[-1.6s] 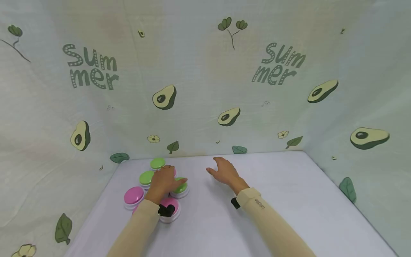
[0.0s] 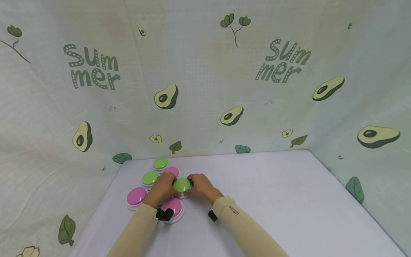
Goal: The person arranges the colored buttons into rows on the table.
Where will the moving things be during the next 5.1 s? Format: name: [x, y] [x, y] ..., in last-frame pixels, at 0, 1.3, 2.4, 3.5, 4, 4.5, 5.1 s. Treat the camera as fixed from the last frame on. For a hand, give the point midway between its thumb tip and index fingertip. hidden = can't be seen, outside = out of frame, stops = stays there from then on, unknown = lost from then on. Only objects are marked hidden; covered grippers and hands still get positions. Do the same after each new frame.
green button with white base: [182, 186] [201, 179] [224, 172] stops
left hand: [177, 192] [197, 182] [221, 176] [221, 175] [220, 176] [210, 180] [181, 203]
right hand: [185, 190] [204, 181] [227, 174] [229, 174] [229, 175] [226, 171] [186, 194]

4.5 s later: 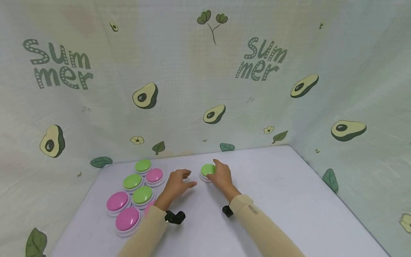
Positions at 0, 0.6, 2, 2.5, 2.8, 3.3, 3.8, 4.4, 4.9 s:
light pink button with white base: [150, 209] [150, 209] [157, 210] [165, 201] [168, 198] [177, 187] [194, 174] [214, 163] [225, 163]
left hand: [193, 180] [164, 206] [153, 215] [162, 205] [165, 200] [171, 189] [189, 176] [209, 166] [220, 167]
right hand: [210, 170] [169, 196] [160, 213] [167, 204] [170, 199] [179, 189] [198, 175] [218, 164] [230, 165]

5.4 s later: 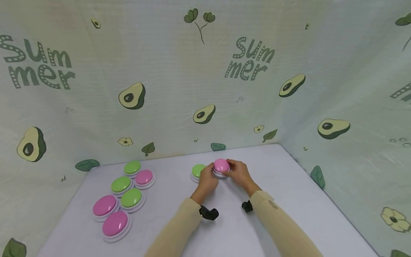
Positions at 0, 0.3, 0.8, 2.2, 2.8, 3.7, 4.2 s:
left hand: [214, 173] [216, 176] [217, 176] [218, 181] [209, 181] [143, 191] [119, 211]
right hand: [227, 168] [227, 169] [226, 170] [227, 170] [220, 165] [165, 180] [142, 198]

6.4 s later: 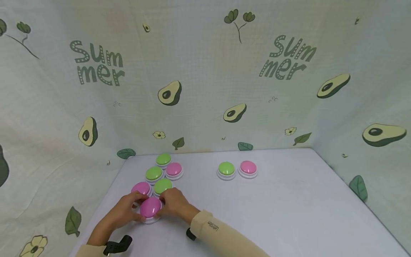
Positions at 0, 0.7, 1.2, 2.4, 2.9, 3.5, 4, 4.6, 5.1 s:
bright pink button with white base: [151, 208] [158, 201] [167, 197] [208, 171] [224, 167] [245, 165] [261, 164] [272, 166] [273, 168]
left hand: [146, 211] [154, 205] [163, 199] [202, 174] [218, 171] [238, 171] [255, 174] [267, 182] [269, 184]
right hand: [156, 215] [162, 205] [171, 199] [210, 172] [227, 168] [248, 167] [266, 166] [276, 168] [277, 170]

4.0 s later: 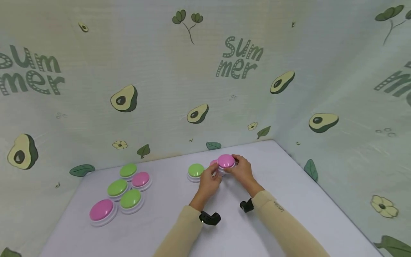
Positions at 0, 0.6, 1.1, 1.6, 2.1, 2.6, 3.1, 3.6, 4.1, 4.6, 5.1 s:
bright pink button with white base: [225, 162] [236, 163] stops
left hand: [221, 172] [233, 178] [236, 180] [234, 179] [235, 178] [235, 178] [234, 183] [215, 184] [183, 182] [148, 188] [125, 203]
right hand: [231, 163] [241, 164] [242, 165] [242, 164] [242, 163] [242, 163] [240, 164] [223, 161] [190, 167] [161, 181] [143, 197]

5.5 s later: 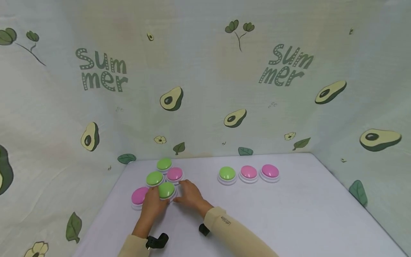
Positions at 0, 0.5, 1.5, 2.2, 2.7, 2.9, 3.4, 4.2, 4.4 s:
green button with white base: [166, 191] [167, 191] [170, 192] [190, 187] [207, 183] [214, 180] [233, 176] [261, 173] [268, 172]
left hand: [161, 195] [162, 197] [166, 197] [185, 191] [202, 187] [209, 185] [228, 181] [257, 182] [264, 181]
right hand: [176, 193] [172, 196] [175, 196] [194, 190] [212, 186] [220, 184] [239, 180] [267, 177] [274, 176]

